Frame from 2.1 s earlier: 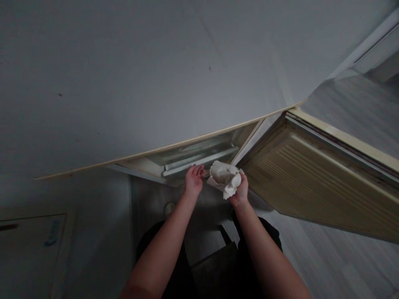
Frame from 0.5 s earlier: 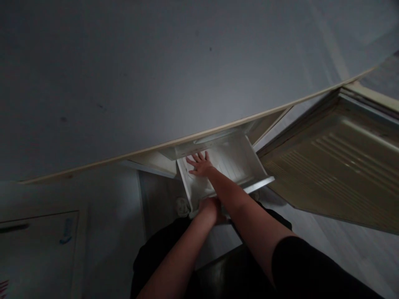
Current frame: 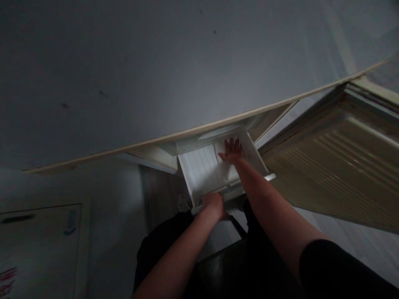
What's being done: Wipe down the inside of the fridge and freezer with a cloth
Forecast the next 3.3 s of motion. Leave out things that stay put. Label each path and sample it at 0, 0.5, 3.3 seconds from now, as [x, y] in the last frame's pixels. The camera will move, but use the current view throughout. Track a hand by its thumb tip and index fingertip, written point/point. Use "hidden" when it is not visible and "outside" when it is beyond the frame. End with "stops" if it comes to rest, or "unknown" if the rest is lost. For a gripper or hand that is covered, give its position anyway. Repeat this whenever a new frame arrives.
white cloth: [231, 162] [197, 163] [222, 178]
right hand: [219, 154]/[226, 141] [195, 175]/[193, 160] [237, 184]/[225, 185]

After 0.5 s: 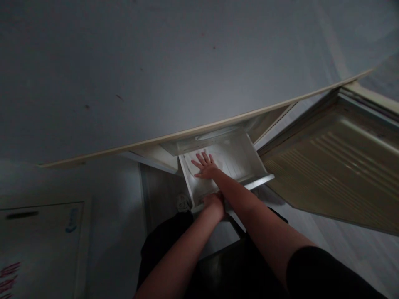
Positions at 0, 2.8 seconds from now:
white cloth: [198, 163] [222, 177]
right hand: [195, 174]/[193, 160] [237, 184]/[225, 185]

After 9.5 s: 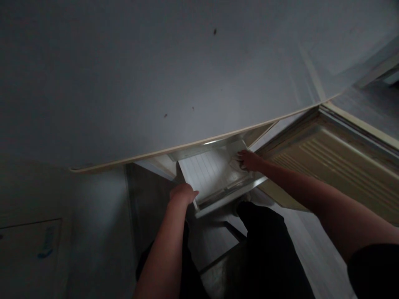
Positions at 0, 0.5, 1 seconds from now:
white cloth: [238, 162] [226, 179] [209, 204]

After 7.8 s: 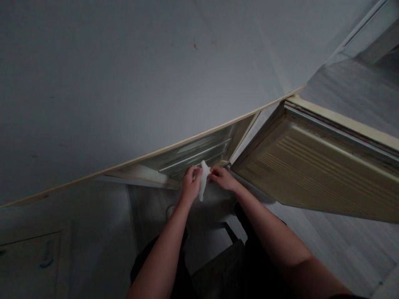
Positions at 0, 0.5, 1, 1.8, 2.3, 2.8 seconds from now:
white cloth: [203, 179] [202, 172] [232, 162] stops
left hand: [201, 169]/[201, 171] [218, 185]/[222, 176] [207, 169]/[206, 170] [207, 186]/[206, 186] [210, 184]/[211, 185] [210, 182]/[212, 183]
right hand: [206, 178]/[209, 176] [211, 164]/[206, 171] [244, 153]/[235, 150] [245, 154]/[234, 147] stops

